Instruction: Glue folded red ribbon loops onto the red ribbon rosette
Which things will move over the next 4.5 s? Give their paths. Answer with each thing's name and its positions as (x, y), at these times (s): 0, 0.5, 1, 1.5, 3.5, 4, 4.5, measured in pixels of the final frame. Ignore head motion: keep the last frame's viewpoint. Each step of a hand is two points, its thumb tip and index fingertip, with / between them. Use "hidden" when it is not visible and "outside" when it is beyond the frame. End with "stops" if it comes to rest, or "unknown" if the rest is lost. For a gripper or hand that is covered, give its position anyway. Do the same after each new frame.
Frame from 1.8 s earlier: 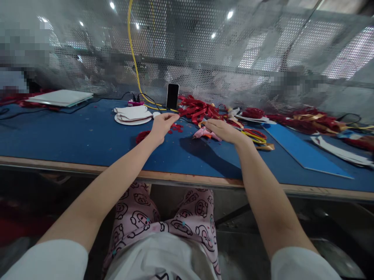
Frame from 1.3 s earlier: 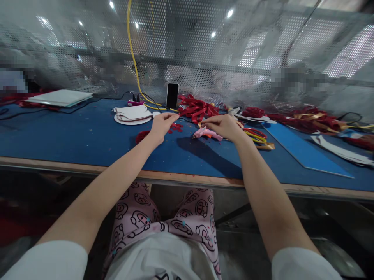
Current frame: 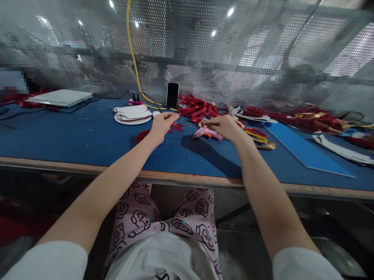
folded red ribbon loop: (179, 115) (178, 116) (179, 116) (186, 120) (178, 112) stops
left hand: (179, 115)/(179, 117) (179, 115)/(178, 117) (179, 116)/(179, 117) (186, 120)/(185, 121) (178, 113)/(177, 115) stops
right hand: (208, 126)/(202, 126) (209, 112)/(209, 115) (204, 119)/(210, 121) (196, 122)/(195, 121) (226, 113)/(225, 110) (209, 113)/(208, 109) (185, 116)/(181, 114)

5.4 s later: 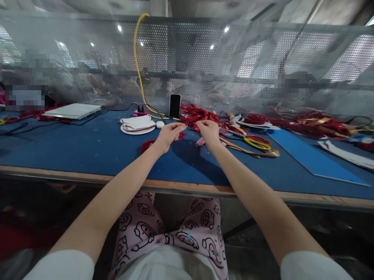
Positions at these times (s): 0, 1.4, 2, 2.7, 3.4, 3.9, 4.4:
right hand: (195, 122)/(194, 126) (196, 117)/(194, 118) (192, 122)/(192, 123) (193, 121)/(193, 122) (189, 128)/(188, 126) (195, 123)/(196, 125) (197, 115)/(196, 119)

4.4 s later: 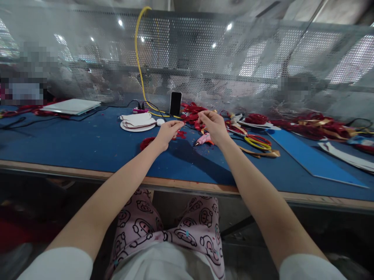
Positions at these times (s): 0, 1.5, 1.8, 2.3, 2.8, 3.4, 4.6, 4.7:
left hand: (183, 124)/(184, 126) (182, 124)/(182, 126) (184, 124)/(183, 127) (184, 125)/(183, 127) (185, 125)/(185, 127) (191, 122)/(186, 126) stops
right hand: (198, 113)/(197, 117) (197, 119)/(197, 121) (193, 126)/(194, 124) (195, 125)/(193, 123) (188, 127)/(187, 126) (190, 123)/(190, 123) (188, 123)/(187, 122) (187, 124)/(187, 123)

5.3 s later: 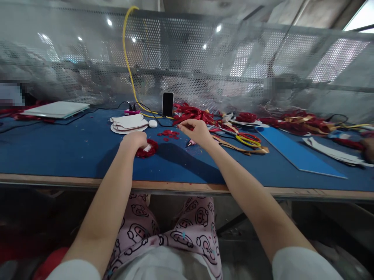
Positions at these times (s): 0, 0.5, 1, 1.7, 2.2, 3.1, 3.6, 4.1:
pink hot glue gun: (192, 142) (192, 142) (192, 142) (192, 142) (192, 142) (192, 142) (192, 142) (200, 137)
red ribbon rosette: (147, 149) (161, 145) (166, 145) (165, 145) (165, 145) (165, 146) (165, 143) (154, 148)
folded red ribbon loop: (178, 126) (172, 135) (172, 146) hidden hidden hidden hidden hidden
left hand: (146, 148)/(145, 144) (159, 140)/(158, 141) (167, 134)/(167, 133) (168, 135)/(168, 133) (168, 135)/(168, 133) (168, 135)/(167, 133) (166, 133)/(167, 132) (160, 131)/(161, 134)
right hand: (180, 127)/(178, 128) (176, 138)/(174, 139) (175, 149)/(173, 149) (172, 152)/(172, 153) (174, 151)/(169, 150) (175, 152)/(167, 154) (189, 120)/(193, 129) (202, 141)/(209, 141)

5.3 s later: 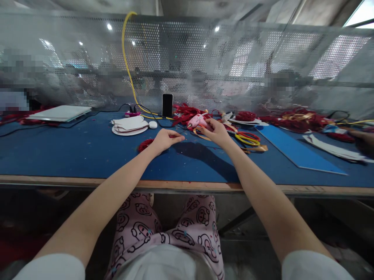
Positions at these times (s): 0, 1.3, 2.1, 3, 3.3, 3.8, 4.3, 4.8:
pink hot glue gun: (198, 121) (211, 115) (217, 112) stops
left hand: (186, 138)/(183, 139) (183, 147)/(182, 147) (180, 140)/(188, 137) (180, 155)/(187, 152) (189, 162)/(194, 154) (175, 148)/(182, 145) (180, 149)/(180, 150) (181, 152)/(181, 153)
right hand: (199, 129)/(203, 127) (213, 115)/(214, 123) (219, 110)/(217, 119) (216, 113)/(214, 120) stops

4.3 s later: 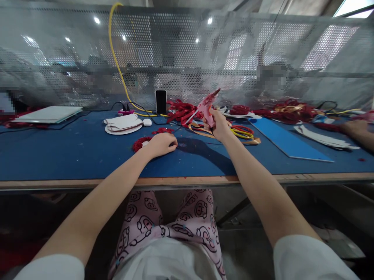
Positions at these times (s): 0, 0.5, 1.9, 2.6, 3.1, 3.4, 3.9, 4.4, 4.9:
pink hot glue gun: (207, 107) (207, 106) (212, 105) (215, 102) (215, 104) (212, 104) (211, 105) (205, 109) (200, 114)
left hand: (175, 146)/(176, 147) (177, 148)/(176, 149) (200, 142)/(199, 143) (211, 143)/(209, 143) (222, 160)/(210, 159) (196, 184)/(193, 193) (183, 165)/(187, 168) (153, 130)/(154, 131) (165, 129)/(165, 130)
right hand: (208, 108)/(206, 115) (207, 106)/(207, 115) (216, 102)/(212, 112) (217, 101)/(213, 112) (216, 102)/(213, 111) (214, 102)/(211, 112) (212, 104)/(211, 112) (201, 117)/(209, 112) (197, 123)/(204, 119)

